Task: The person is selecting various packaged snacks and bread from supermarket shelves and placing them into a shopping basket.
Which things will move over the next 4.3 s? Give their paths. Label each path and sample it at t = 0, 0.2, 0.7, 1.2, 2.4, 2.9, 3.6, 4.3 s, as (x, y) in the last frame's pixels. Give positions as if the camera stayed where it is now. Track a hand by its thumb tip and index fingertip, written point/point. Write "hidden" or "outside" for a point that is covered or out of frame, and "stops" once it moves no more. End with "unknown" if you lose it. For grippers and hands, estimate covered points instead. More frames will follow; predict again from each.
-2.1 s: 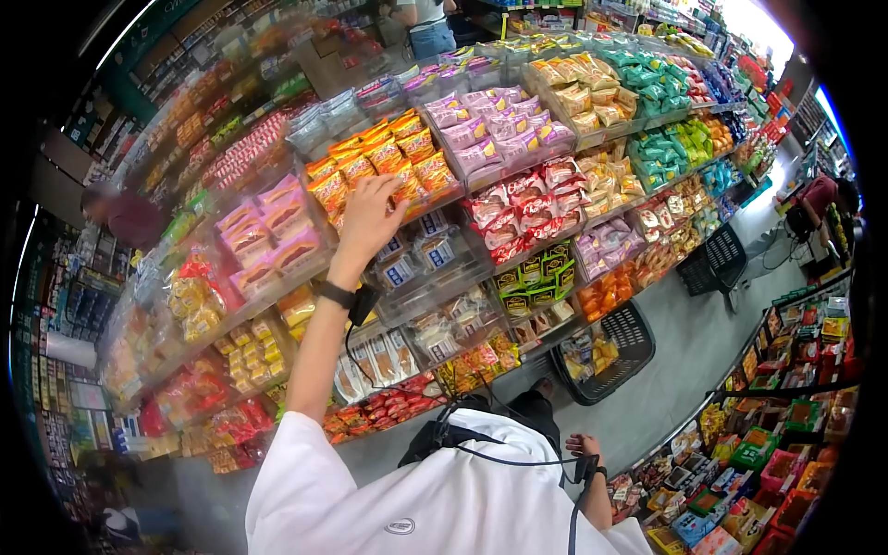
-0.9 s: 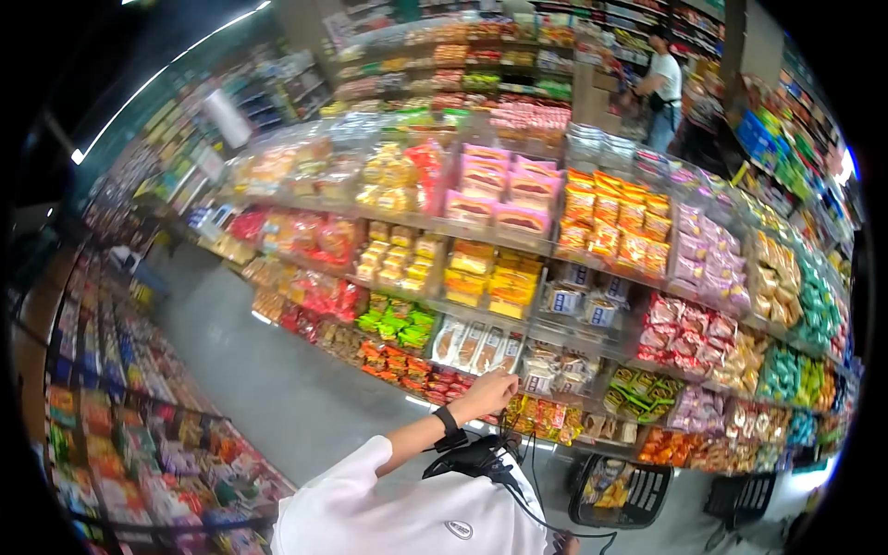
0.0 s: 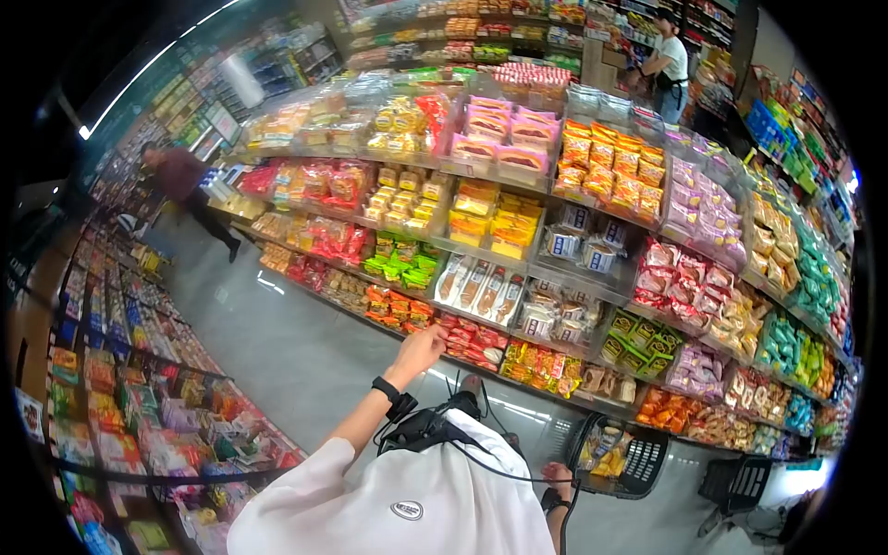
yellow pumpkin cake packet: (509, 244) (509, 244) (509, 244) (512, 245) (552, 257) (572, 287) (574, 280) (567, 276)
left hand: (442, 344)/(442, 337) (451, 308)/(452, 302) (467, 221)/(470, 212) (497, 234)/(500, 226) (512, 248)/(511, 235) (543, 255)/(539, 257) (532, 262)/(533, 254) (522, 252)/(527, 240)
right hand: (556, 461)/(548, 463) (553, 466)/(546, 466) (528, 470)/(523, 470) (529, 458)/(523, 458) (570, 258)/(574, 237) (607, 289)/(599, 314) (591, 302)/(589, 317) (580, 308)/(583, 314)

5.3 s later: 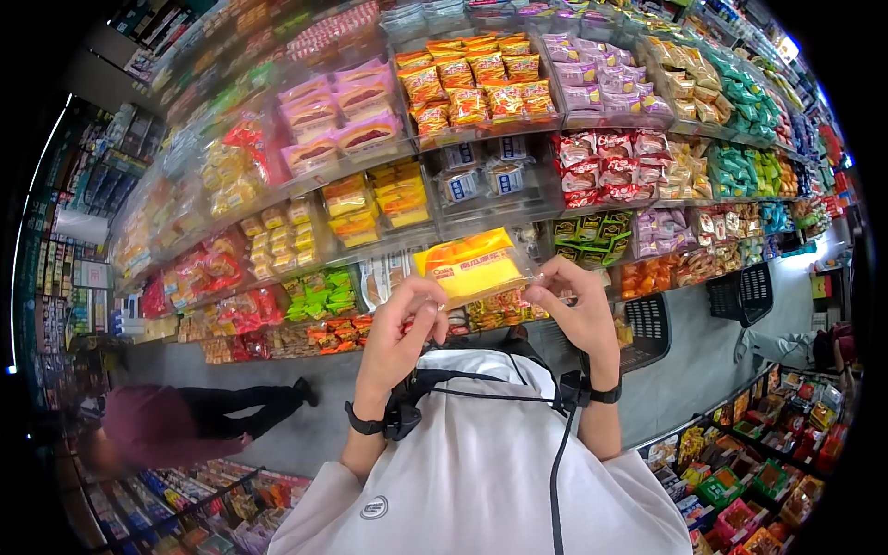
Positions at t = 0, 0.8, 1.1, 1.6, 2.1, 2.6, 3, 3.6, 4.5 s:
yellow pumpkin cake packet: (472, 268) (487, 270) (487, 266) (484, 278) (480, 279) (446, 246) (387, 209) (402, 211) (408, 216)
left hand: (433, 305)/(441, 299) (444, 298)/(433, 284) (443, 297)/(428, 305) (443, 295)/(433, 301) (434, 290)/(432, 296) (403, 261)/(398, 237) (371, 226)/(360, 213) (409, 230)/(406, 224) (395, 371)/(390, 371)
right hand: (527, 292)/(537, 286) (536, 289)/(544, 289) (539, 288)/(547, 288) (532, 292)/(542, 291) (519, 294)/(530, 292) (563, 293)/(558, 292) (629, 310)/(620, 316) (578, 388)/(569, 391) (584, 370)/(578, 373)

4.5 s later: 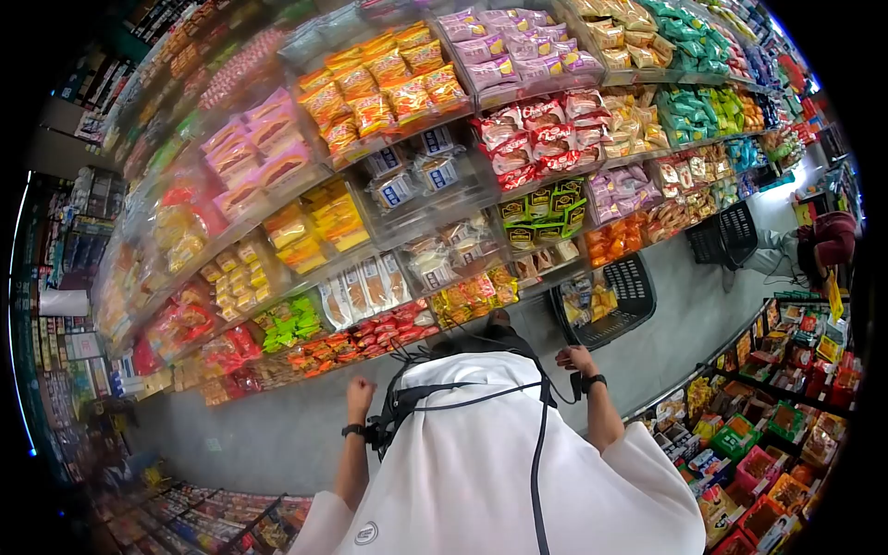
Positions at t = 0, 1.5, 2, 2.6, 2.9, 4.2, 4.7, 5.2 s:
clear bread packet with white and maroon label: (436, 272) (436, 272) (436, 272) (436, 272) (430, 269) (273, 452) (280, 452) (287, 448)
left hand: (371, 384)/(368, 384) (394, 438)/(394, 438) (404, 449)/(402, 448) (403, 461)/(403, 462) (369, 457)/(368, 456) (272, 475)/(253, 443) (288, 490)/(234, 446) (290, 485)/(255, 459)
right hand: (563, 349)/(557, 353) (584, 224)/(579, 217) (498, 263)/(493, 257) (443, 270)/(439, 253) (439, 268)/(436, 256) (277, 471)/(253, 438) (280, 461)/(267, 420) (313, 472)/(276, 420)

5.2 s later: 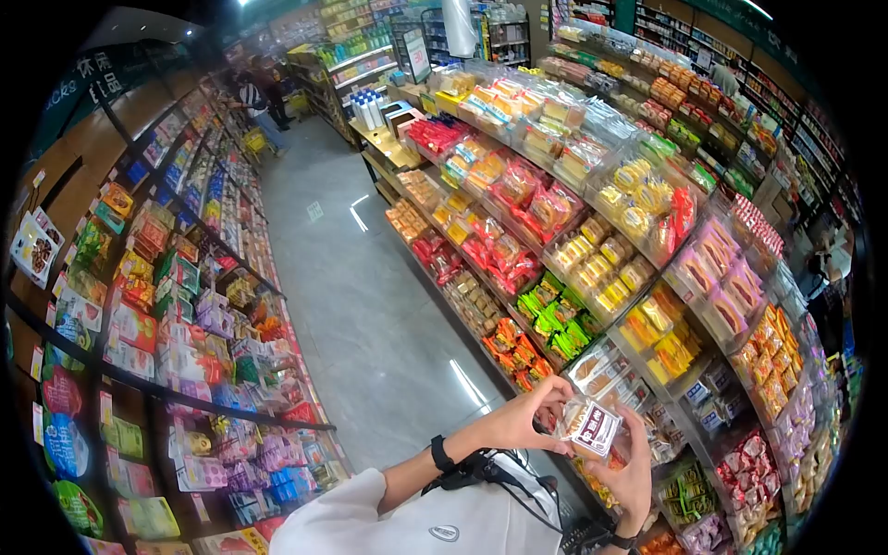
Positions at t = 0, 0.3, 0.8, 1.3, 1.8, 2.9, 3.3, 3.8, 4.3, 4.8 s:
clear bread packet with white and maroon label: (590, 427) (589, 433) (572, 425) (548, 417) (556, 428) (620, 462) (651, 462) (634, 441) (638, 433) (638, 433)
left hand: (566, 450)/(569, 395) (563, 451)/(568, 402) (545, 446)/(547, 394) (521, 436)/(528, 376) (534, 450)/(549, 385) (635, 483)/(650, 438) (649, 478)/(654, 458) (642, 472)/(647, 457) (646, 452)/(651, 448) (619, 528)/(619, 525)
right hand: (584, 465)/(621, 410) (583, 473)/(619, 423) (570, 464)/(597, 444) (560, 453)/(571, 444) (575, 462)/(601, 440) (643, 505)/(666, 466) (657, 482)/(674, 467) (643, 461)/(662, 444) outside outside

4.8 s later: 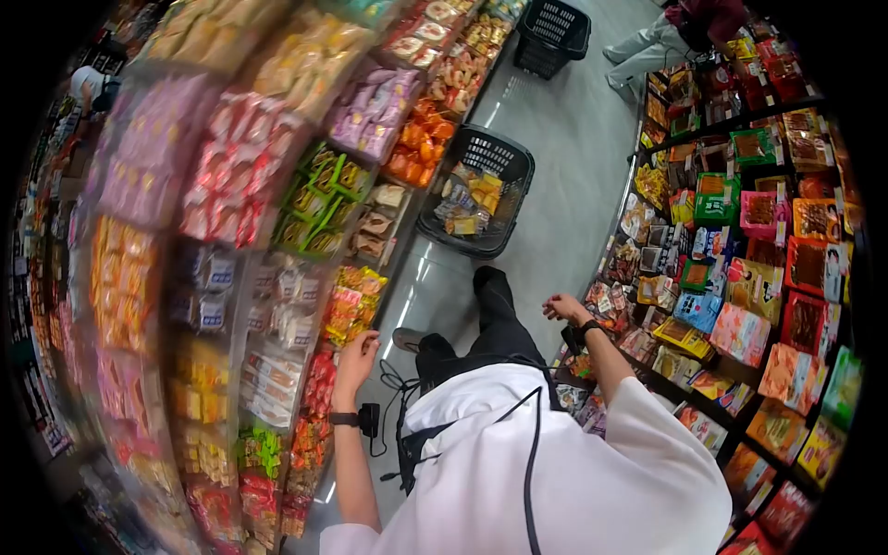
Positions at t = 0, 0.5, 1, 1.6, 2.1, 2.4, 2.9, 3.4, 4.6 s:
yellow pumpkin cake packet: (487, 203) (487, 203) (487, 203) (487, 203) (491, 197) (485, 179) (453, 175) (328, 394) (232, 430)
left hand: (376, 342)/(375, 335) (463, 251)/(463, 254) (467, 242)/(459, 235) (468, 245)/(458, 237) (470, 241)/(459, 235) (467, 238)/(459, 236) (431, 187)/(430, 178) (296, 432)/(284, 400) (232, 449)/(221, 445)
right hand: (547, 304)/(542, 308) (510, 221)/(509, 226) (492, 206)/(490, 208) (481, 209)/(480, 207) (490, 201)/(487, 199) (488, 186)/(484, 188) (487, 191)/(478, 185) (357, 386)/(336, 360) (454, 313)/(474, 315)

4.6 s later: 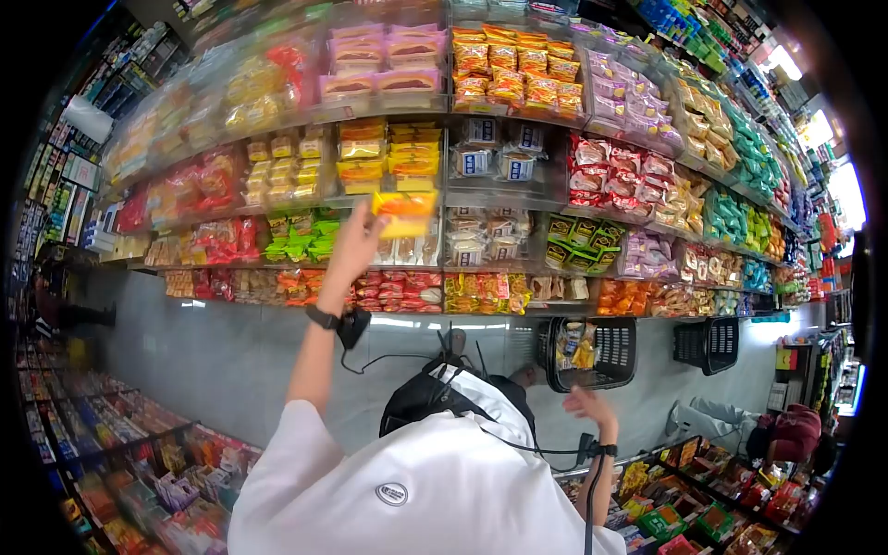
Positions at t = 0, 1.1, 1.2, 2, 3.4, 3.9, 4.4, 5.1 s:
yellow pumpkin cake packet: (404, 212) (417, 174) stops
yellow pumpkin cake packet: (555, 353) (555, 353) (555, 353) (555, 353) hidden (627, 360) (653, 354) (561, 328)
left hand: (385, 217)/(373, 199) (420, 197)/(417, 181) (445, 213)/(444, 198) (590, 370)/(585, 370) unknown
right hand: (574, 385)/(566, 399) (530, 460)/(527, 461) (533, 458)/(529, 462) (581, 475)/(574, 488) unknown

